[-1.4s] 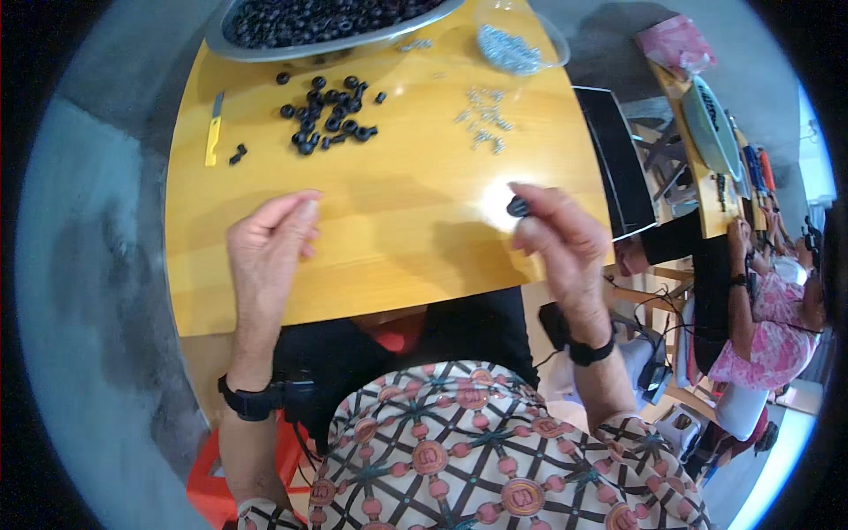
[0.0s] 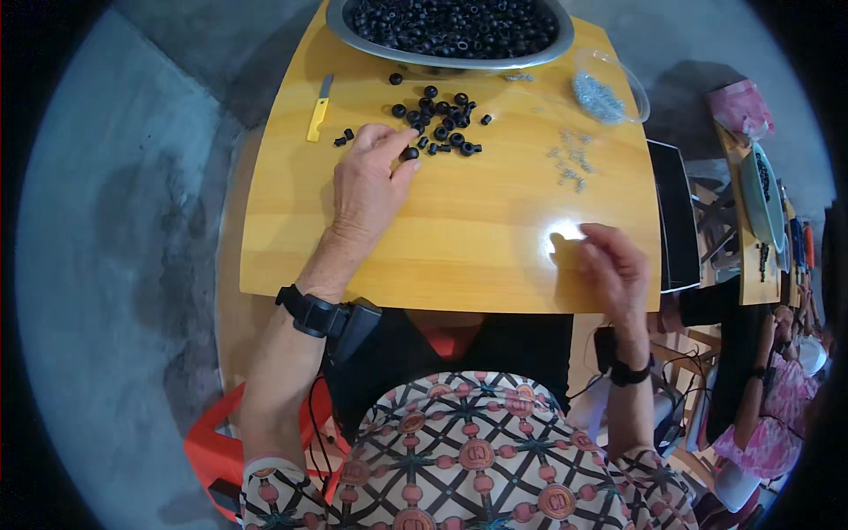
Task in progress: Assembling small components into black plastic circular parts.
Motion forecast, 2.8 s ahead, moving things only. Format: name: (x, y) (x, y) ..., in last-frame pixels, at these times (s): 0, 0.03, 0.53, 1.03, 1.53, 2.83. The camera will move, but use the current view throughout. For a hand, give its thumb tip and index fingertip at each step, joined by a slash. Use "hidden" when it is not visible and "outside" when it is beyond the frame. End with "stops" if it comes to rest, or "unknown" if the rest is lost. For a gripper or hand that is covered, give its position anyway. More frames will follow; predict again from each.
black plastic round cap: (409, 154) (410, 154) (415, 158) (384, 142) (363, 141) (385, 148)
left hand: (413, 166)/(409, 138) (413, 165)/(409, 137) (416, 164)/(415, 150) (397, 148)/(395, 137) (367, 146)/(367, 135) (381, 166)/(380, 143)
right hand: (589, 249)/(585, 233) (583, 247)/(579, 232) (571, 243)/(570, 232) stops

